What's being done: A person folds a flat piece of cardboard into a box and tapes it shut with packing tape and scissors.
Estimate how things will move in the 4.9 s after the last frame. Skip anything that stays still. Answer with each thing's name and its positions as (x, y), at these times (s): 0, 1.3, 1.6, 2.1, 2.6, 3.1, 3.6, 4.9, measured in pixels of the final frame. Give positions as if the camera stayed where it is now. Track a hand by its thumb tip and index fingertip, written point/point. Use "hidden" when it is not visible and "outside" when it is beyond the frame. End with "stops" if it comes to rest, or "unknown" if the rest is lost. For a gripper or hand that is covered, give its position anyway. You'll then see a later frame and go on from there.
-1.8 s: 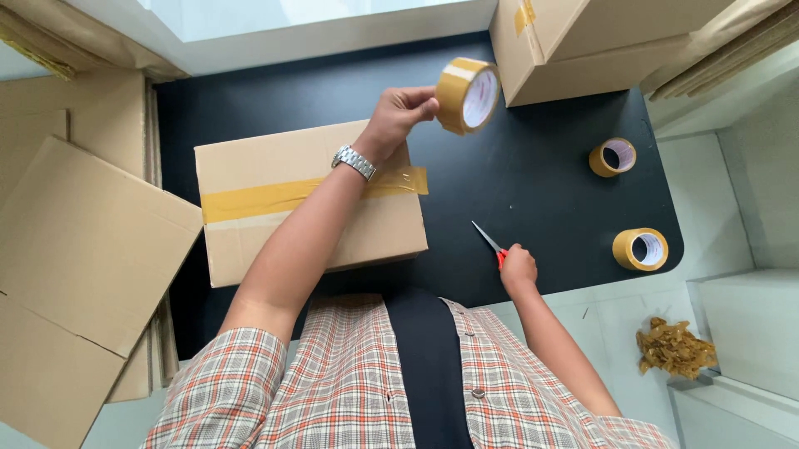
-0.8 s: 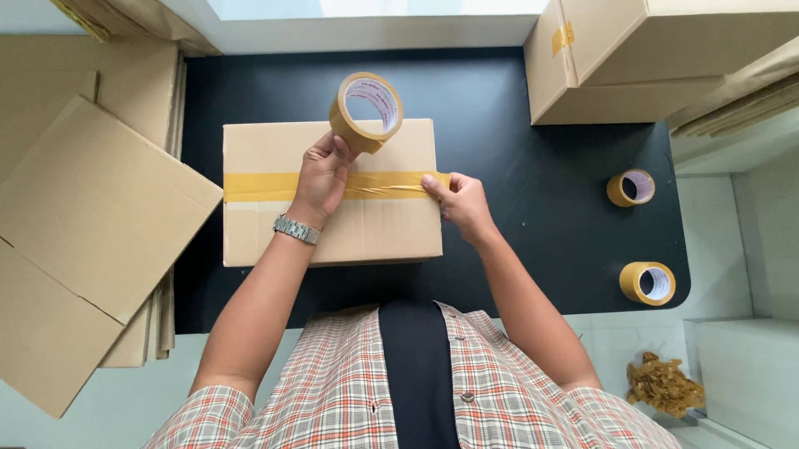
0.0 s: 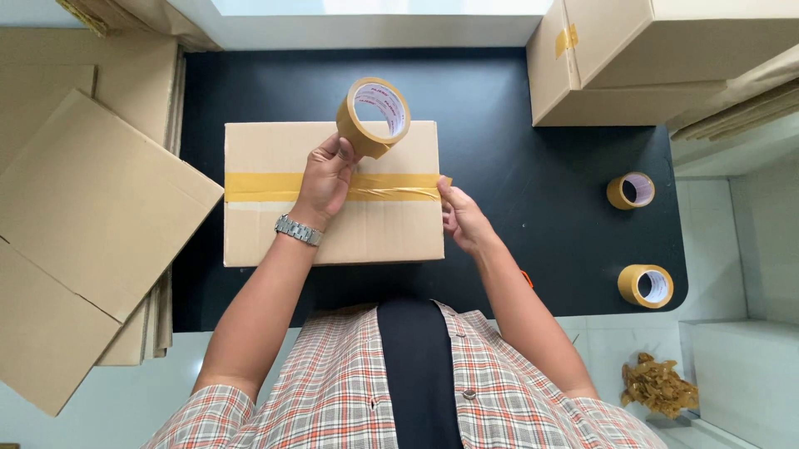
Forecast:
roll of tan packing tape: (373, 116) (366, 107) (369, 109) (393, 119) (386, 123) (398, 119) (408, 134) (544, 236)
left hand: (347, 138)/(355, 125) (369, 136)/(367, 119) (381, 139)/(377, 121) (397, 152)/(391, 128) (398, 153)/(390, 129) (401, 165)/(398, 152) (412, 167)/(408, 165) (426, 210)/(447, 172)
right hand: (436, 174)/(433, 189) (384, 138)/(402, 106) (397, 123)/(400, 126) (458, 147)/(457, 139) (415, 145)/(410, 150) (423, 157)/(423, 162) (445, 149)/(452, 162) (552, 256)/(555, 256)

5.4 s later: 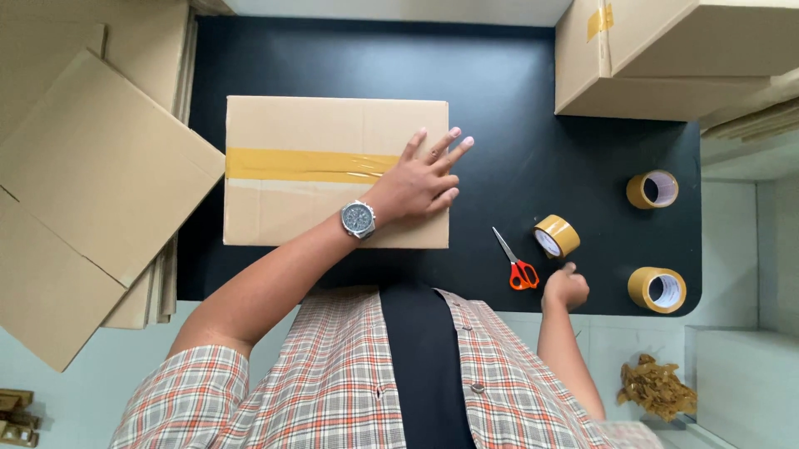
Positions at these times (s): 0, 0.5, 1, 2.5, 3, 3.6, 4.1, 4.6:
brown cardboard box: (337, 172) (337, 172) (333, 171) (384, 158) (375, 167) (386, 167) (376, 168) (389, 175)
left hand: (455, 192)/(453, 184) (336, 145)/(274, 104) (288, 155)/(243, 144) (345, 130)/(338, 124) (301, 136)/(312, 131) (303, 186)/(307, 175) (310, 170)/(287, 152) (251, 165)/(270, 161)
right hand: (574, 265)/(563, 277) (481, 177)/(475, 188) (431, 168)/(438, 183) (367, 215)/(412, 143) (543, 162)/(519, 166) (511, 184)/(480, 192) (497, 176)/(479, 162) (495, 202)/(490, 190)

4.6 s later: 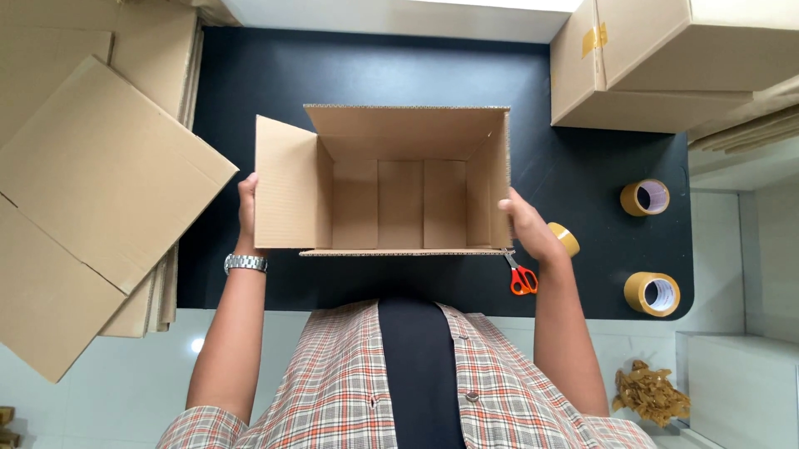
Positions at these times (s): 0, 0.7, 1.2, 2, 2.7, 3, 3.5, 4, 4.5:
brown cardboard box: (402, 182) (407, 184) (401, 188) (401, 179) (401, 184) (399, 198) stops
left hand: (259, 173)/(277, 169) (289, 235)/(312, 210) (331, 275)/(338, 231) (317, 242)/(338, 225) (405, 265)/(400, 216) (382, 233)/(386, 220) (327, 184)/(297, 164) (322, 181)/(308, 179) (349, 184)/(341, 165)
right hand: (502, 207)/(496, 194) (507, 214)/(503, 204) (481, 214)/(476, 205) (489, 199)/(488, 195) (448, 146)/(468, 105) (429, 154)/(444, 162) (456, 186)/(478, 178) (468, 180)/(474, 185) (570, 259)/(541, 245)

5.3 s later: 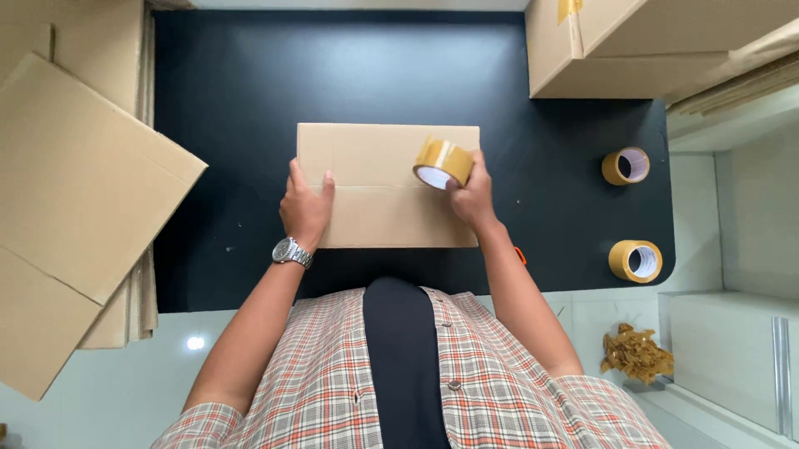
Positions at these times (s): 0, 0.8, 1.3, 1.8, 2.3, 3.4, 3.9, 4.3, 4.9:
brown cardboard box: (388, 186) (397, 154) stops
roll of tan packing tape: (443, 163) (345, 169) (318, 153) (323, 149) (327, 151) (332, 154) (380, 164) (375, 161) (416, 162)
left hand: (330, 176)/(297, 159) (322, 161)/(320, 165) (297, 156)/(298, 167) (311, 189)/(301, 173) (322, 149)/(323, 141) (333, 131)/(332, 113) (335, 125)/(338, 111) (329, 129)/(324, 101) (327, 108)/(306, 98)
right hand: (451, 179)/(461, 160) (364, 183)/(365, 161) (338, 167)/(330, 146) (340, 160)/(338, 144) (337, 156)/(342, 145) (344, 176)/(347, 138) (396, 181)/(404, 157) (383, 176)/(400, 154) (433, 173)/(440, 149)

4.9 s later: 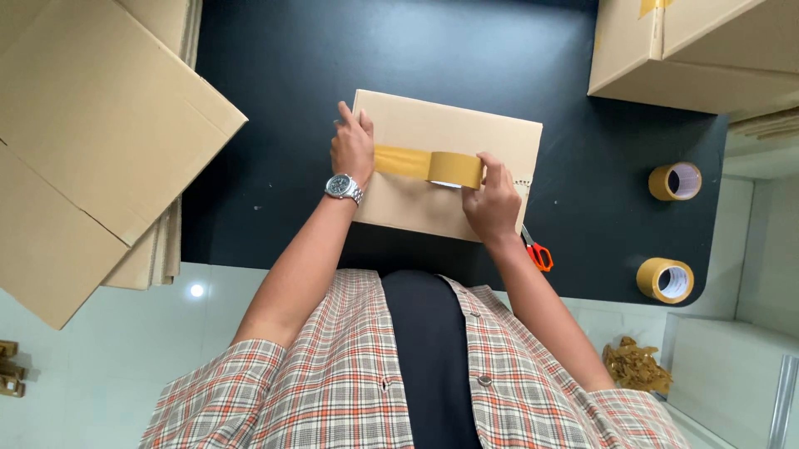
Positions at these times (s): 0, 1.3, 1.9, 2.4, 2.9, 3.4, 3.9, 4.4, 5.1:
roll of tan packing tape: (454, 171) (489, 187) (529, 191) (543, 191) (523, 199) (467, 239) (467, 239) (467, 239) (454, 208)
orange-handled scissors: (534, 249) (534, 249) (534, 249) (534, 249) (534, 249) (534, 249) (534, 249) (533, 226) (494, 272)
left hand: (364, 113)/(344, 103) (398, 129)/(388, 103) (421, 132)/(420, 107) (430, 137)/(423, 108) (398, 153)/(400, 114) (340, 167)/(335, 148) (335, 176)/(329, 159) (365, 185)/(354, 157) (454, 171)/(450, 170)
right hand: (472, 180)/(480, 155) (482, 183)/(496, 162) (537, 183)/(537, 156) (556, 184)/(554, 157) (532, 201)/(541, 170) (436, 188)/(434, 188) (482, 192)/(487, 194) (543, 231)/(553, 227) (491, 261)/(478, 272)

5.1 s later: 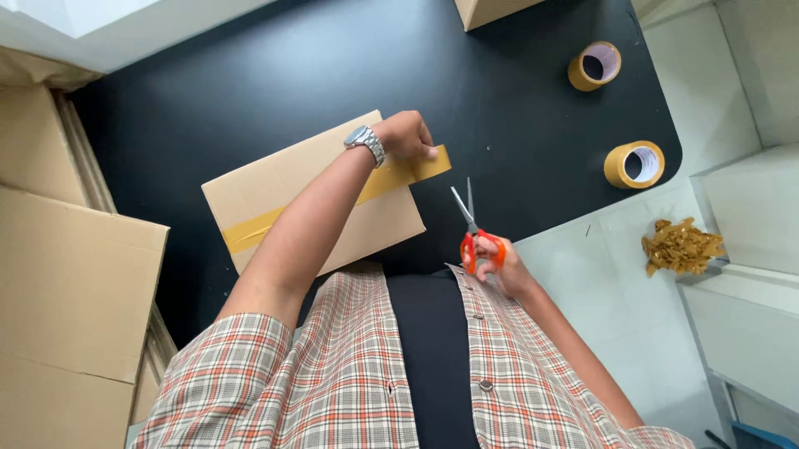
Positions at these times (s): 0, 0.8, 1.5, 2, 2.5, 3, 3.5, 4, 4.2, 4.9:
brown cardboard box: (315, 203) (315, 203) (315, 203) (315, 203) (315, 203) (350, 161) (341, 161) stops
roll of tan packing tape: (431, 162) (435, 158) (288, 118) (305, 122) (306, 97) (308, 98) (357, 114) (375, 126) (381, 128) (393, 116)
orange-handled scissors: (474, 231) (425, 221) (510, 214) stops
left hand: (439, 154)/(435, 154) (425, 159)/(425, 155) (302, 166)/(306, 165) (319, 171)/(323, 163) (322, 143)/(331, 131) (329, 147)/(338, 134) (393, 164)/(392, 149) (420, 169)/(416, 154) (421, 170)/(416, 158) (428, 172)/(428, 176)
right hand: (476, 236)/(465, 249) (420, 241)/(429, 240) (520, 234)/(528, 232) (450, 167)/(459, 175) (459, 160)/(498, 147) (451, 179)/(467, 157) (406, 167)/(414, 156) (434, 159)/(433, 161) (439, 162)/(434, 167) (460, 148)/(445, 167)

